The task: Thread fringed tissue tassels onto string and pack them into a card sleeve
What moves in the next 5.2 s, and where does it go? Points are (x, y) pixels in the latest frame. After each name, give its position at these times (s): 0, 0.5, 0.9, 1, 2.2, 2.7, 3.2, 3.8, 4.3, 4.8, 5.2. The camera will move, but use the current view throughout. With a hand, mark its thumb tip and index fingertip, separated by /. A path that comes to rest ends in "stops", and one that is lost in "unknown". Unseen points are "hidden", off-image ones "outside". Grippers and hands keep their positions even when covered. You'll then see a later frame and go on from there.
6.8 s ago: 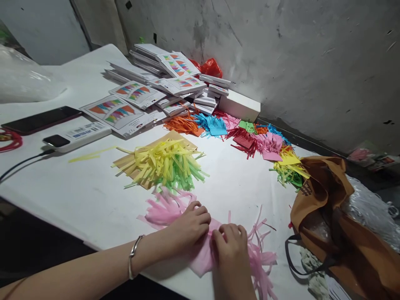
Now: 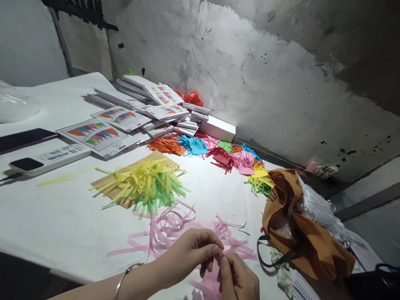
pink fringed tissue tassel: (212, 279) (205, 287) (203, 289) (203, 289) (201, 272) (153, 187) (133, 174) stops
pink fringed tissue tassel: (197, 233) (197, 233) (197, 233) (197, 233) (197, 233) (197, 233) (199, 248) (196, 267) (197, 266) (196, 262) (194, 261)
left hand: (225, 250)/(221, 255) (218, 260)/(214, 261) (213, 258)/(213, 264) (210, 258)/(212, 263) (192, 266)/(202, 269) (152, 145)/(152, 145) (187, 275)/(196, 266) (180, 274)/(184, 282) (181, 267)/(188, 277) (182, 266)/(188, 277) (180, 252)/(180, 263)

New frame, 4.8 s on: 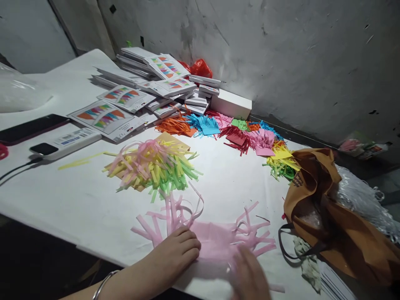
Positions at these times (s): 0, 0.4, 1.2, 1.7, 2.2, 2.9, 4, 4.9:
pink fringed tissue tassel: (212, 240) (210, 238) (210, 234) (209, 238) (205, 235) (208, 238) (208, 245) (210, 243)
left hand: (196, 252)/(202, 262) (194, 235)/(195, 245) (191, 224)/(200, 220) (190, 229)/(191, 238) (192, 222)/(189, 230) (193, 226)/(192, 233) (195, 233)/(192, 240) (205, 244)/(209, 252)
right hand: (242, 279)/(238, 254) (225, 246)/(222, 254) (216, 247)/(207, 246) (223, 242)/(218, 247) (215, 240)/(208, 237) (226, 238)/(221, 244) (225, 253)/(218, 252) (224, 251)/(214, 254)

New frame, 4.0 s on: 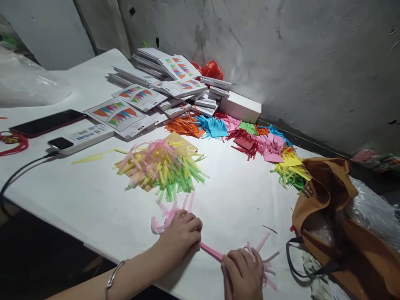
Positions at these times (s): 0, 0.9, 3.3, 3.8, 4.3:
pink fringed tissue tassel: (211, 252) (217, 260) hidden hidden hidden
thin clear twist tie: hidden hidden (346, 261) (300, 274) (237, 293)
left hand: (201, 239)/(197, 247) (212, 253)/(215, 262) (353, 265)/(335, 255) (288, 255)/(278, 251) (240, 260)/(236, 261)

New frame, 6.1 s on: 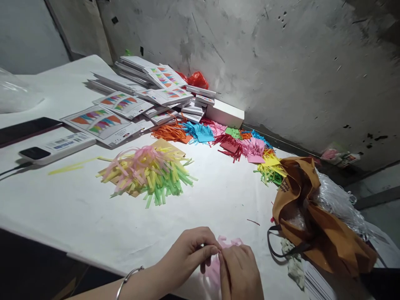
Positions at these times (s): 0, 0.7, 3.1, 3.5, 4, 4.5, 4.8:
pink fringed tissue tassel: (217, 262) (219, 265) (158, 138) stops
left hand: (220, 247)/(220, 258) (217, 261)/(217, 264) (225, 142)/(224, 141) (224, 146)/(223, 146) (226, 149)/(225, 149) unknown
right hand: (224, 260)/(216, 262) (222, 263)/(216, 269) (226, 166)/(225, 163) (221, 150)/(223, 150) (229, 149)/(231, 148) stops

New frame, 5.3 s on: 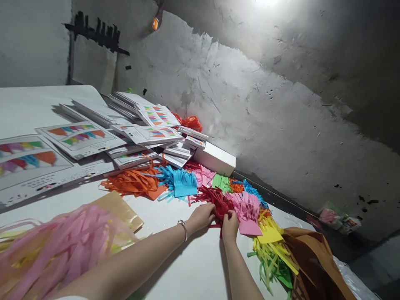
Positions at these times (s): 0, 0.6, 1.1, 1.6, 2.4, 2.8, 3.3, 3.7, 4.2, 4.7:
red fringed tissue sheet: (218, 205) (217, 204) (215, 203) (218, 204) (217, 204) (216, 202) (246, 209) (288, 240) (259, 283) outside
stack of red fringed tissue: (217, 205) (216, 204) (213, 203) (216, 204) (216, 204) (215, 202) (222, 200) (223, 174) (223, 204) (223, 204)
left hand: (217, 216)/(216, 212) (217, 217)/(216, 213) (217, 216)/(216, 212) (217, 214)/(216, 211) (219, 221)/(218, 217) (221, 220)/(220, 217) (222, 177)/(221, 178) (228, 163)/(226, 161) (266, 268)/(266, 267) outside/(259, 275)
right hand: (224, 209)/(227, 209) (223, 210)/(228, 200) (213, 217)/(216, 216) (221, 212)/(223, 213) unknown

